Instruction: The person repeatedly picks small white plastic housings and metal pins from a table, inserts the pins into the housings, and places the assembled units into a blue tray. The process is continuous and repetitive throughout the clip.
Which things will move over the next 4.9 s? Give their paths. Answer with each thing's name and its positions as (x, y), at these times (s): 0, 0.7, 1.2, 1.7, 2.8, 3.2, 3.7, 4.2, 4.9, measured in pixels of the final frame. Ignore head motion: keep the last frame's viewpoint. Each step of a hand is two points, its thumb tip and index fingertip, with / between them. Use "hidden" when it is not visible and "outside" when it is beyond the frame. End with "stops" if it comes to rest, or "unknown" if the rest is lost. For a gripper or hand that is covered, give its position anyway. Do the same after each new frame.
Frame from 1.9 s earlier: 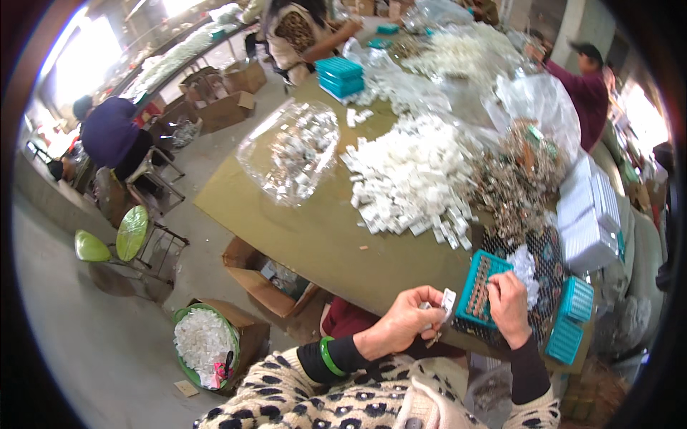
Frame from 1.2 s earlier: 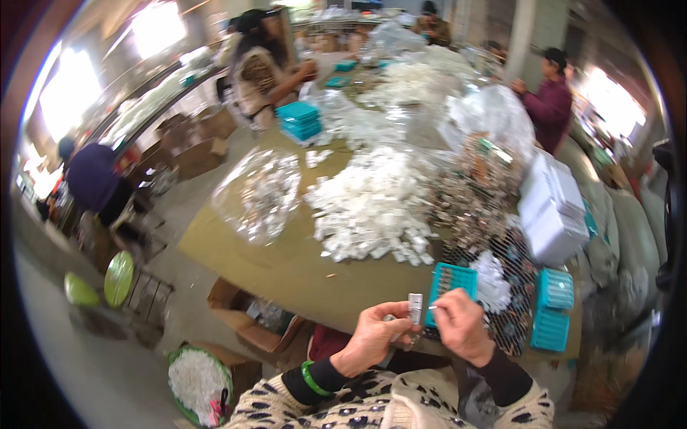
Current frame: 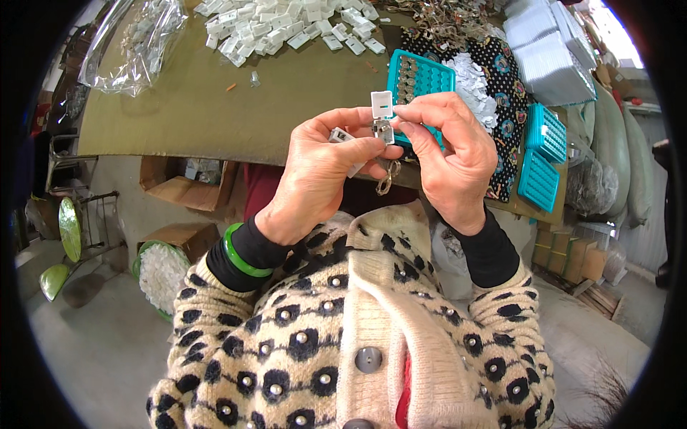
white hinged plastic housing with LED wire: (382, 119) (355, 94) (331, 103) (346, 116) (362, 119) (375, 105) (377, 108) (369, 119) (354, 122)
closed white plastic housing: (343, 142) (328, 135) (305, 146) (310, 140) (335, 155) (336, 150) (339, 150) (321, 131) (313, 153)
small silver button battery: (394, 117) hidden hidden (386, 157) hidden hidden hidden hidden hidden
small silver button battery: hidden hidden hidden hidden hidden (415, 106) (380, 113) hidden hidden
left hand: (380, 140)/(382, 114) (353, 113)/(355, 94) (326, 124)/(330, 100) (343, 136)/(343, 112) (360, 128)/(362, 122) (359, 116)/(369, 98) (360, 121)/(370, 108) (354, 132)/(353, 117) (333, 129)/(338, 116)
right hand: (406, 121)/(402, 111) (420, 177)/(422, 168) (372, 152)/(371, 150) (390, 156)/(382, 147) (421, 111)/(423, 104) (419, 110)/(423, 104) (386, 116)/(391, 107) (376, 121)/(378, 100) (367, 109)/(366, 90)

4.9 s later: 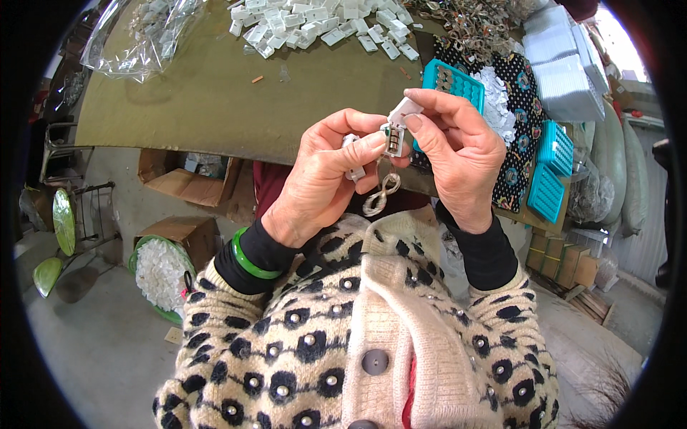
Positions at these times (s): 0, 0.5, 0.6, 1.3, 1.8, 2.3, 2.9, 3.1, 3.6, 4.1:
white hinged plastic housing with LED wire: (397, 132) (403, 136) (405, 145) (390, 134) (406, 144) (408, 154) (398, 153) (400, 150) (399, 155) (391, 147)
closed white plastic housing: (353, 161) (365, 158) (365, 159) (363, 162) (371, 169) (369, 171) (361, 171) (360, 170) (361, 172) (364, 162)
left hand: (378, 139)/(380, 124) (385, 135)/(389, 124) (387, 134)/(392, 131) (381, 140)/(382, 116) (392, 140)/(404, 123) (395, 145)/(406, 131) (386, 143)/(397, 132) (385, 143)/(396, 131) (390, 145)/(396, 137) (394, 136)/(394, 131)
right hand: (411, 120)/(411, 100) (398, 149)/(402, 124) (393, 149)/(401, 125) (490, 153)/(494, 143) (488, 151)/(490, 151) (428, 149)/(434, 148) (409, 148)/(419, 146) (411, 147)/(420, 145) (421, 152)/(423, 150) (454, 103)/(457, 105)

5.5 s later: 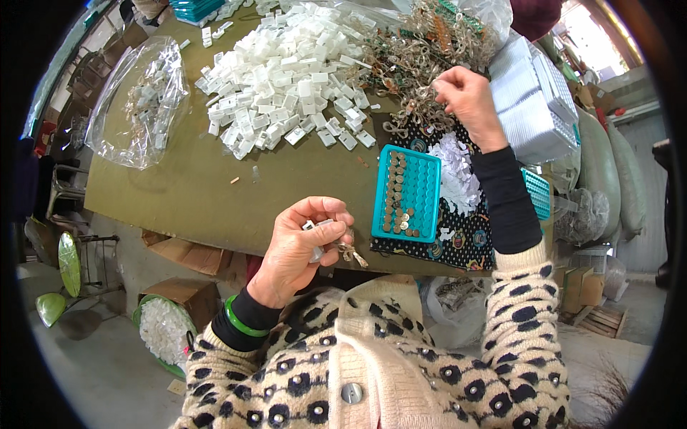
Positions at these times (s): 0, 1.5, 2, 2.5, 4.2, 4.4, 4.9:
white hinged plastic housing with LED wire: (326, 226) hidden (334, 251) (335, 250) hidden hidden hidden
closed white plastic housing: (313, 247) (307, 256) (322, 267) (322, 267) hidden hidden hidden
small circuit board with coiled LED wire: (429, 94) (349, 207) (353, 225) (348, 228) (360, 231) (362, 229) (371, 189)
left hand: (340, 222)/(337, 206) (328, 210)/(332, 205) (337, 219)/(347, 226) (331, 211)/(340, 225) (282, 131)/(276, 128) (285, 131)/(280, 125) (343, 212)/(349, 191)
right hand: (441, 74)/(440, 77) (361, 215)/(360, 210) (368, 230)/(367, 226) (364, 225)/(358, 223) (368, 235)/(367, 232) (370, 233)/(369, 229) (381, 194)/(370, 184)

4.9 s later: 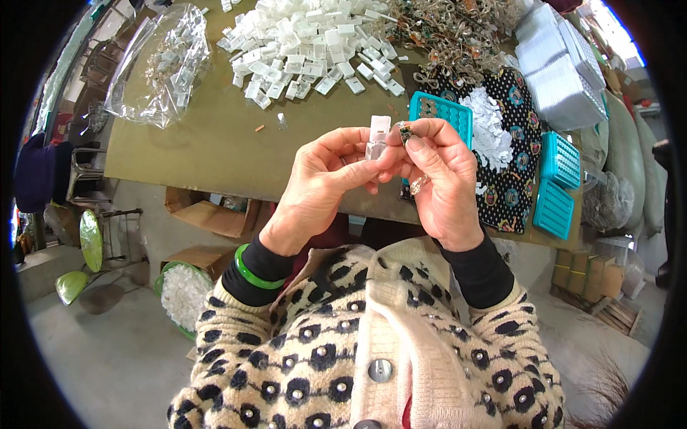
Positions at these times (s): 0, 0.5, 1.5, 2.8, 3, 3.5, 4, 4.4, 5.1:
white hinged plastic housing: (378, 139) (360, 143) (343, 149) (375, 153) (390, 177) (386, 169) (393, 157) (392, 154) (406, 160)
small circuit board with coiled LED wire: (405, 133) (376, 156) (352, 156) (378, 172) (388, 190) (383, 175) (388, 169) (387, 165) (400, 172)
small silver button battery: hidden hidden hidden hidden hidden hidden hidden (428, 157) (407, 169)
left hand: (375, 159)/(381, 137) (353, 167)/(357, 135) (350, 164)/(341, 153) (371, 172)/(373, 156) (387, 187)/(391, 175) (387, 182)/(389, 168) (388, 175)/(392, 151) (391, 177)/(392, 151) (402, 184)/(401, 160)
right hand: (415, 139)/(404, 128) (387, 161)/(387, 154) (375, 174)/(378, 172) (444, 178)/(447, 169) (461, 169)/(467, 165) (445, 160)/(450, 157) (440, 168)/(439, 162) (437, 163)/(438, 158) (414, 173)/(414, 167)

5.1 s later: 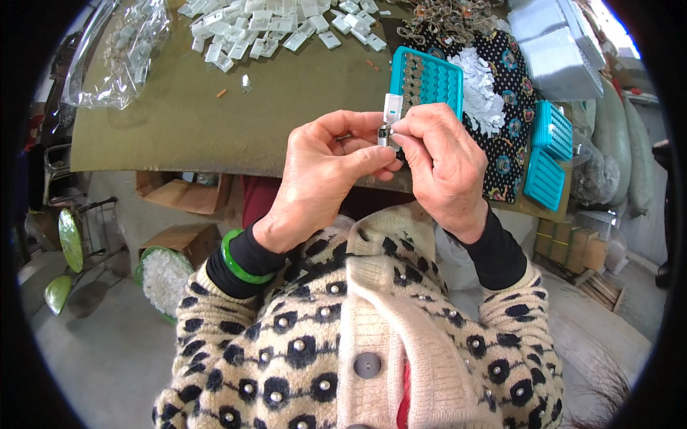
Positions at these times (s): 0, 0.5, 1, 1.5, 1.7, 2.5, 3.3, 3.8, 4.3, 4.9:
white hinged plastic housing: (390, 120) (373, 119) (392, 114) (386, 119) (384, 124) (380, 133) (390, 138) (393, 152) (374, 143) (372, 147)
small circuit board with coiled LED wire: (383, 134) (369, 131) (385, 127) (380, 131) (375, 134) (372, 133) hidden hidden hidden hidden
small silver button battery: hidden (429, 140) (439, 139) (392, 125) hidden hidden hidden hidden hidden hidden
left hand: (386, 147)/(384, 121) (369, 129)/(367, 121) (373, 129)/(385, 104) (366, 136)/(376, 116) (363, 139)/(371, 120) (359, 133)/(367, 120) (371, 131)/(377, 125) (375, 138)/(375, 158) (357, 137)/(356, 133) (363, 146)/(370, 126)
right hand: (400, 135)/(400, 128) (435, 148)/(438, 134) (440, 146)/(444, 135) (396, 133)/(404, 121) (391, 137)/(394, 129) (400, 115)/(394, 97) (381, 148)/(382, 118) (380, 150)/(392, 133) (397, 176)/(405, 137) (473, 158)/(478, 147)

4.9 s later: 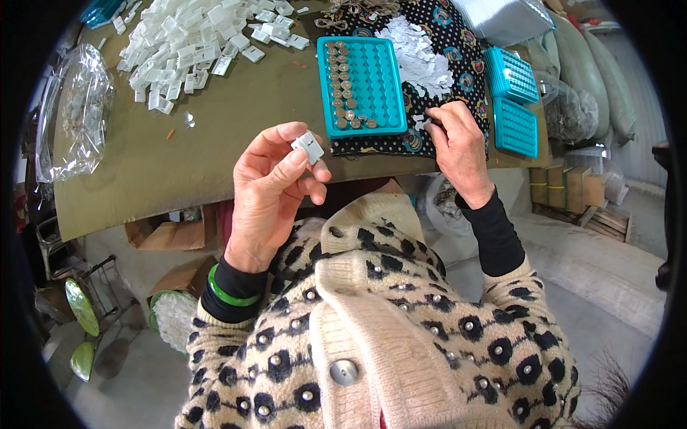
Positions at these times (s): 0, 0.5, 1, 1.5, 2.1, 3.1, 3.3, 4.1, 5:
white hinged plastic housing: (308, 148) (327, 152) (341, 156) (334, 153) (320, 154) (325, 155) (332, 158) (303, 122) (299, 139)
thin plastic insulating tab: hidden hidden (428, 122) (349, 143) (330, 144) (335, 149) hidden hidden hidden
left hand: (298, 150)/(302, 127) (317, 151)/(321, 133) (330, 154)/(335, 136) (314, 149)/(328, 132) (294, 147)/(313, 132) (309, 148)/(318, 141) (317, 150)/(323, 143) (286, 115)/(298, 107) (294, 120)/(301, 113)
right hand: (430, 127)/(431, 114) (440, 126)/(440, 124) (434, 121)/(435, 120) (361, 142)/(363, 134) (337, 143)/(342, 138) (346, 146)/(347, 144) (347, 146)/(348, 144) (328, 26)/(327, 23) outside

